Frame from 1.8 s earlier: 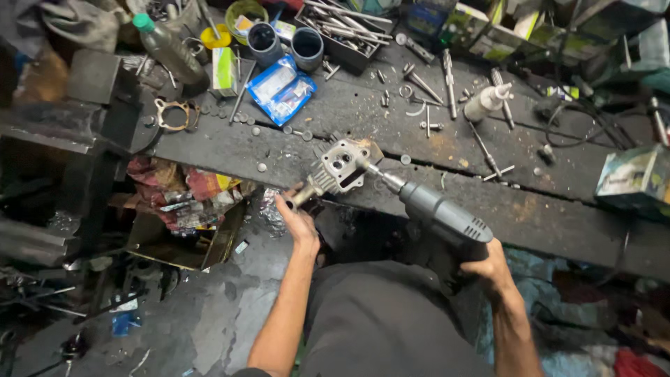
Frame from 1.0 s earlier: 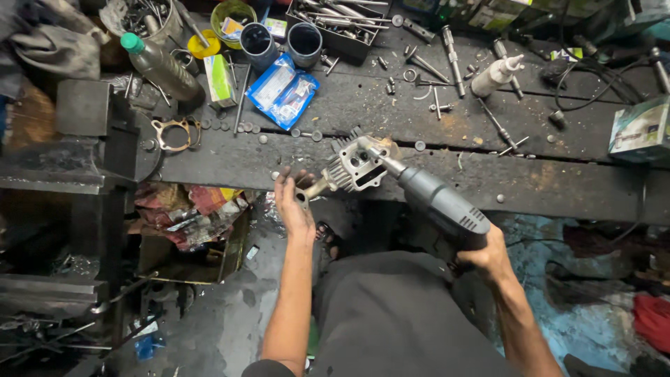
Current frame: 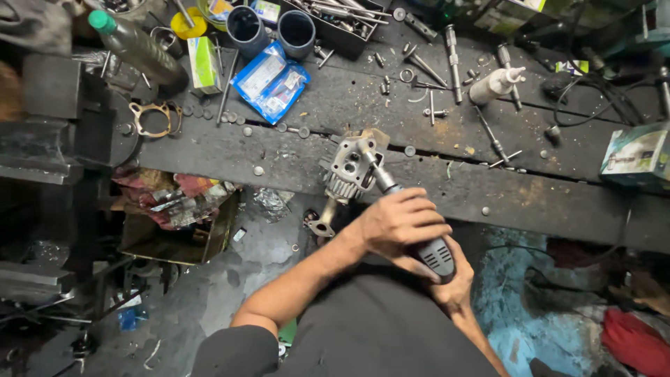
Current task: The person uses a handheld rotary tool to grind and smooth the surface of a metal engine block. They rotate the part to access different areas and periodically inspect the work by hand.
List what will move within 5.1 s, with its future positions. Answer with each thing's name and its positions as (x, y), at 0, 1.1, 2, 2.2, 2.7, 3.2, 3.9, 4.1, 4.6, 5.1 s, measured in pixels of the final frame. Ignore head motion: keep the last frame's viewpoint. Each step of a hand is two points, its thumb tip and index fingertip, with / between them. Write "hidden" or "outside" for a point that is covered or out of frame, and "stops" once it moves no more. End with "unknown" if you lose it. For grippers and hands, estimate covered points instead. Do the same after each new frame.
gray electric drill with grinding bit: (419, 230) (415, 232) (414, 236) (421, 231) (413, 236) (416, 236) (428, 235) (431, 240) (432, 238) (435, 234)
left hand: (433, 275)/(444, 227) (429, 254)/(433, 224) (429, 249)/(437, 223) (431, 260)/(434, 222) (427, 251)/(435, 223) (425, 251)/(431, 223) (441, 272)/(445, 223) (449, 283)/(447, 228) (452, 279)/(449, 225) (455, 274)/(450, 223)
right hand: (422, 267)/(440, 230) (420, 266)/(433, 226) (415, 270)/(432, 226) (428, 267)/(435, 224) (419, 270)/(431, 227) (418, 265)/(433, 226) (432, 268)/(444, 228) (439, 281)/(447, 234) (443, 275)/(448, 231) (443, 274)/(447, 229)

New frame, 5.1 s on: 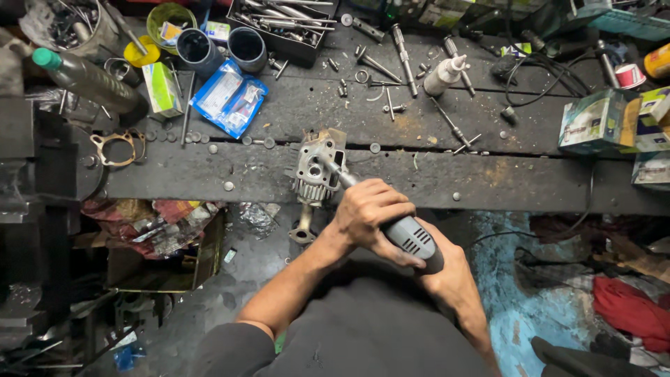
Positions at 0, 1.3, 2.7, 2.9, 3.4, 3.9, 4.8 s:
gray electric drill with grinding bit: (398, 223) (384, 226) (384, 213) (374, 221) (377, 216) (386, 203) (372, 211)
left hand: (418, 259)/(408, 209) (401, 267)/(394, 214) (402, 246)/(396, 198) (399, 251)/(395, 201) (400, 249)/(393, 199) (405, 238)/(395, 192) (386, 241)/(381, 197)
right hand: (411, 261)/(411, 217) (397, 263)/(399, 221) (399, 247)/(396, 209) (392, 252)/(393, 210) (394, 248)/(393, 208) (405, 251)/(394, 209) (380, 238)/(378, 212)

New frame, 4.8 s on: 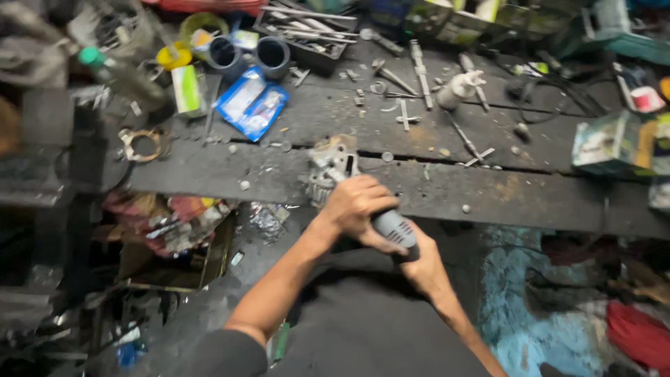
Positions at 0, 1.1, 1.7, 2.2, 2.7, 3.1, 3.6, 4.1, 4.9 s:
finned metal cylinder head: (332, 168) (332, 168) (332, 168) (332, 168) (332, 168) (332, 168) (322, 169) (324, 160) (336, 141)
gray electric drill with grinding bit: (383, 217) (497, 187) (508, 168) (504, 175) stops
thin metal hand scraper: hidden hidden hidden hidden hidden hidden (384, 160) (394, 146) (351, 149)
left hand: (397, 245)/(393, 202) (395, 214)/(390, 212) (423, 202)/(415, 201) (436, 187)/(428, 186) (406, 183)/(397, 183) (323, 203)/(323, 206) (324, 200)/(289, 182) (322, 189)/(292, 170) (343, 149)/(318, 115)
right hand: (391, 243)/(389, 218) (515, 231)/(511, 189) (518, 216)/(533, 159) (515, 177)/(526, 142) (444, 25)/(440, 9) (495, 4)/outside (378, 168)/(375, 166) (390, 151)/(388, 143) (355, 153)/(356, 146)

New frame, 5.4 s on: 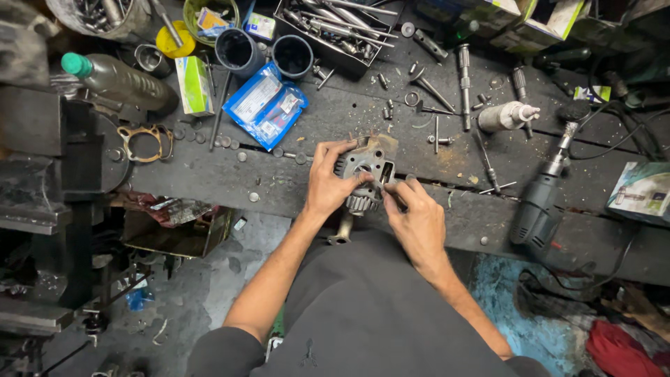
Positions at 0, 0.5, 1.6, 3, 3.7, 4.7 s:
finned metal cylinder head: (366, 173) (366, 173) (365, 173) (365, 180) (342, 176) (347, 179)
thin metal hand scraper: (381, 186) (380, 187) (380, 186) (393, 190) (379, 204) (363, 199)
left hand: (371, 179)/(353, 144) (370, 182)/(352, 145) (370, 179)/(351, 148) (359, 169)/(348, 150) (310, 200)/(292, 193) (347, 185)/(318, 146)
right hand: (385, 196)/(388, 187) (381, 195)/(385, 189) (383, 195)/(386, 191) (391, 191)/(395, 186) (376, 212)/(379, 200) (365, 199)/(366, 191)

